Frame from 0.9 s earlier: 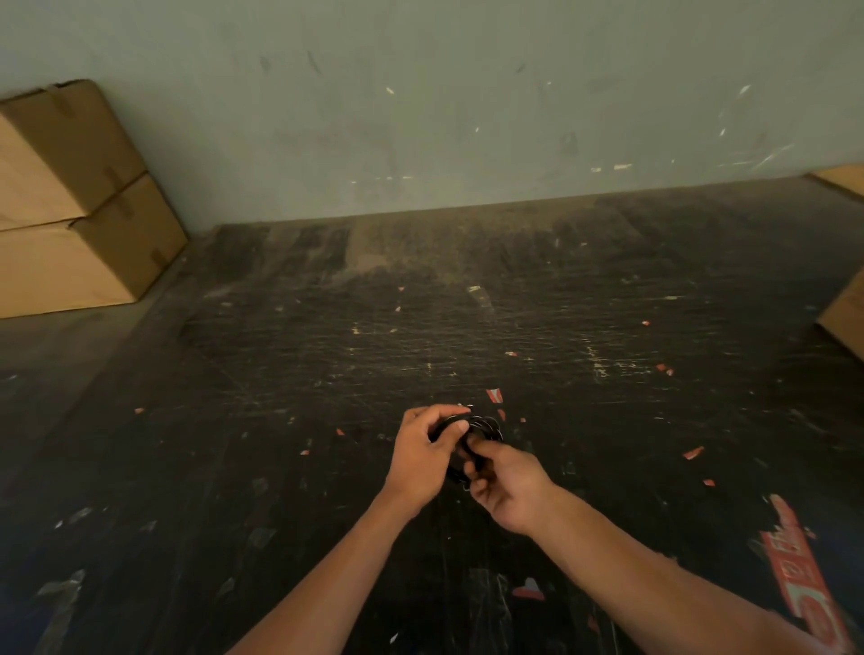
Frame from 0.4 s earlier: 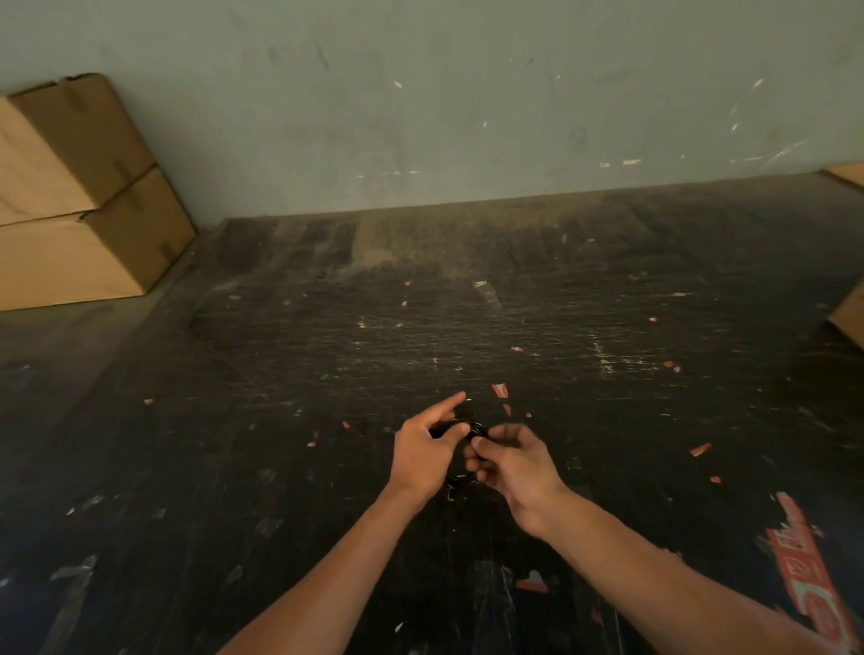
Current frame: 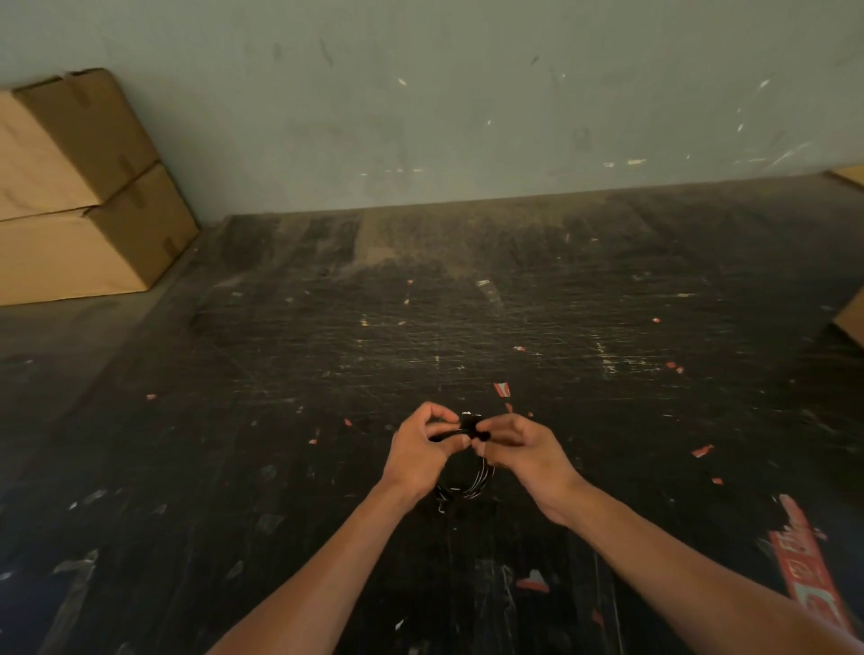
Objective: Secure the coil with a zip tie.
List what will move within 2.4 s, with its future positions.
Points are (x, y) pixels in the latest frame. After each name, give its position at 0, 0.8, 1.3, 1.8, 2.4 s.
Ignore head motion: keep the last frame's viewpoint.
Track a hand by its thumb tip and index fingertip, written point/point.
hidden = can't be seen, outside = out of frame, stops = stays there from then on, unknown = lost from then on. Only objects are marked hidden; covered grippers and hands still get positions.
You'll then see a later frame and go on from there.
coiled black cable: (464, 459) (472, 476) (483, 454) (473, 443) (468, 444)
left hand: (466, 440)/(457, 418) (481, 452)/(473, 432) (465, 466)/(463, 451) (443, 454)/(441, 431) (441, 449)/(439, 415)
right hand: (479, 450)/(476, 426) (490, 434)/(481, 423) (514, 415)/(506, 405) (512, 438)/(502, 423) (502, 456)/(496, 418)

